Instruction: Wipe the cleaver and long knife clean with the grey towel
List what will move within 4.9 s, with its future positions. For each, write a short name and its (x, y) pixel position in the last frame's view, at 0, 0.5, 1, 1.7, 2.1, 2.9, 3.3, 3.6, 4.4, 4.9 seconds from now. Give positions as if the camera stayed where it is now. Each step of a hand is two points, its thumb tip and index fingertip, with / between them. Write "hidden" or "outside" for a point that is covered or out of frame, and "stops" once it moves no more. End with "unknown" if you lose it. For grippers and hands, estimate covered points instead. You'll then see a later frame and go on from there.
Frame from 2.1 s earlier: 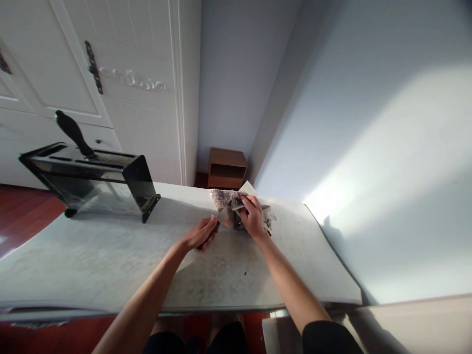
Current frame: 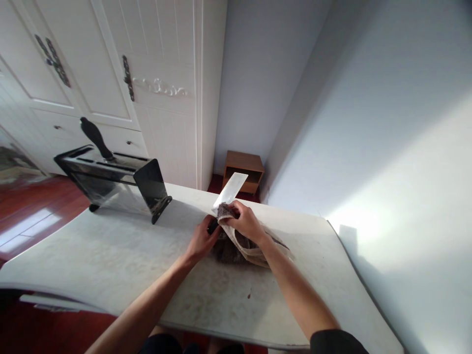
cleaver with black handle: (226, 197) (234, 206) (230, 199) (244, 191) (245, 187) (238, 185) (239, 188) (239, 189) (249, 193) (250, 195)
grey patterned towel: (240, 242) (255, 230) (250, 237) (244, 237) (243, 236) (246, 238) (250, 239) (251, 240) (248, 239) (246, 237)
left hand: (222, 224)/(218, 224) (225, 230)/(223, 229) (221, 228)/(218, 224) (222, 225)/(221, 220) (222, 225)/(218, 220) (227, 237)/(222, 231) (224, 237)/(220, 234) (224, 238)/(220, 233) (224, 233)/(224, 227) (222, 228)/(220, 217)
right hand: (222, 221)/(225, 212) (255, 195)/(261, 193) (239, 205)/(237, 204) (239, 206)/(238, 208) (235, 209)/(233, 209) (228, 206)/(229, 205) (229, 209)/(228, 210) (226, 214)/(226, 218) (236, 207)/(235, 209) (242, 202)/(244, 211)

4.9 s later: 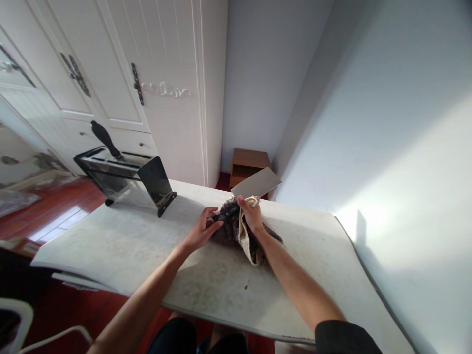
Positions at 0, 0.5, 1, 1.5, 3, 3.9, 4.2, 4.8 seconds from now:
cleaver with black handle: (249, 190) (239, 201) (235, 202) (223, 207) (21, 154) (48, 117) (59, 120) (64, 123)
grey patterned towel: (244, 230) (243, 229) (243, 227) (237, 237) (229, 235) (224, 235) stops
left hand: (221, 221)/(220, 211) (213, 219)/(214, 213) (217, 224)/(213, 208) (218, 222)/(218, 215) outside (52, 19)/(35, 22) (69, 30)/(51, 32) (74, 36)/(56, 37)

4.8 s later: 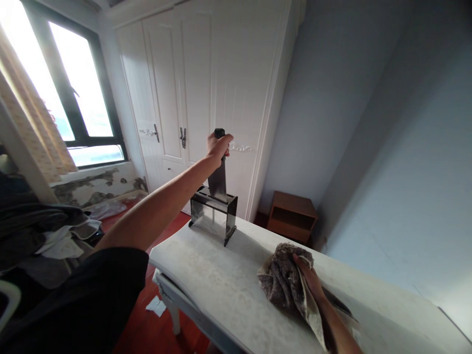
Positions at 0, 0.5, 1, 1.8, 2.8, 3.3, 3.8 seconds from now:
cleaver with black handle: (218, 176) (219, 181) (220, 191) (219, 205) (220, 211) (219, 211) (223, 204)
left hand: (233, 138)/(227, 139) (235, 146)/(231, 148) (235, 157)/(231, 160) (233, 172)/(227, 179) (235, 182)/(229, 190) (232, 183)/(227, 184) (215, 173)/(215, 172)

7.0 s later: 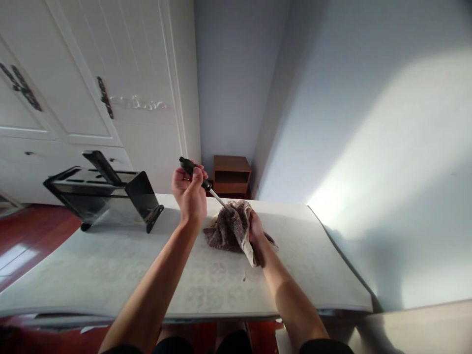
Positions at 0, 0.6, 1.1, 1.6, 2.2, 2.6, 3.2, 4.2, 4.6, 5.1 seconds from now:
long thin knife (honing steel) with black handle: (211, 192) (207, 185) (230, 207) (238, 207) (236, 206) (241, 204) (246, 205) (242, 207) (241, 209) (239, 209)
left hand: (203, 168)/(194, 166) (194, 173)/(189, 178) (223, 204)/(223, 209) (228, 209)/(229, 211) (226, 213)/(224, 216) (226, 210)/(225, 215) (226, 215)/(226, 213) (227, 212)/(222, 216) (226, 214)/(221, 215) (224, 212)/(219, 220)
right hand: (246, 208)/(240, 208) (248, 206)/(237, 208) (246, 204)/(234, 205) (247, 206)/(236, 207) (247, 210)/(238, 207) (245, 212)/(240, 207) (235, 211)/(240, 206) (239, 208)/(241, 207) stops

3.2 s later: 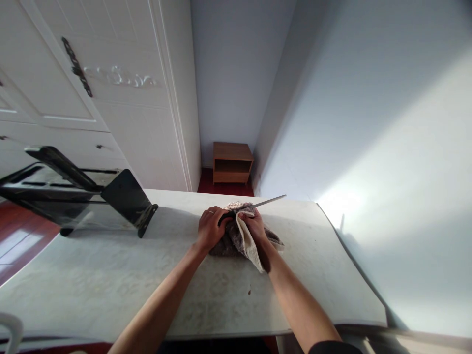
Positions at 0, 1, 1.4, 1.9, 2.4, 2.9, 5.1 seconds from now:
long thin knife (honing steel) with black handle: (251, 206) (247, 208) (245, 210) (243, 210) (234, 212) (229, 210) (218, 206)
left hand: (229, 217)/(228, 214) (230, 215)/(224, 218) (229, 216)/(223, 217) (227, 214)/(220, 222) (210, 208)/(205, 216) (209, 207)/(198, 206) (190, 201)/(188, 200)
right hand: (239, 214)/(244, 207) (244, 210)/(245, 208) (244, 209)/(244, 208) (244, 209)/(243, 208) stops

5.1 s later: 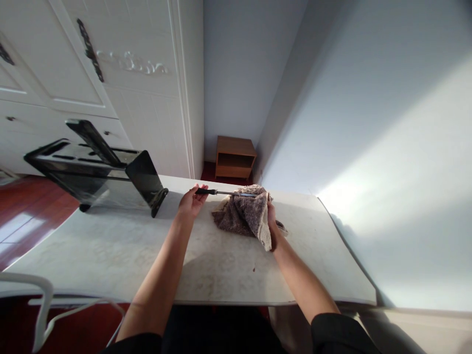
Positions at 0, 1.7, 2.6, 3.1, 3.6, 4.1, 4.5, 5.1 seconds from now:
grey patterned towel: hidden (247, 213) (242, 219) (241, 218) (242, 222) stops
long thin knife (honing steel) with black handle: (225, 193) (226, 184) (248, 194) (255, 193) (256, 194) (260, 195) (261, 198) (260, 195)
left hand: (199, 187)/(197, 186) (195, 184)/(194, 185) (217, 190)/(216, 191) (230, 198)/(225, 194) (232, 209)/(235, 203) (232, 207)/(237, 202) (234, 208)/(238, 202) (236, 206)/(238, 201)

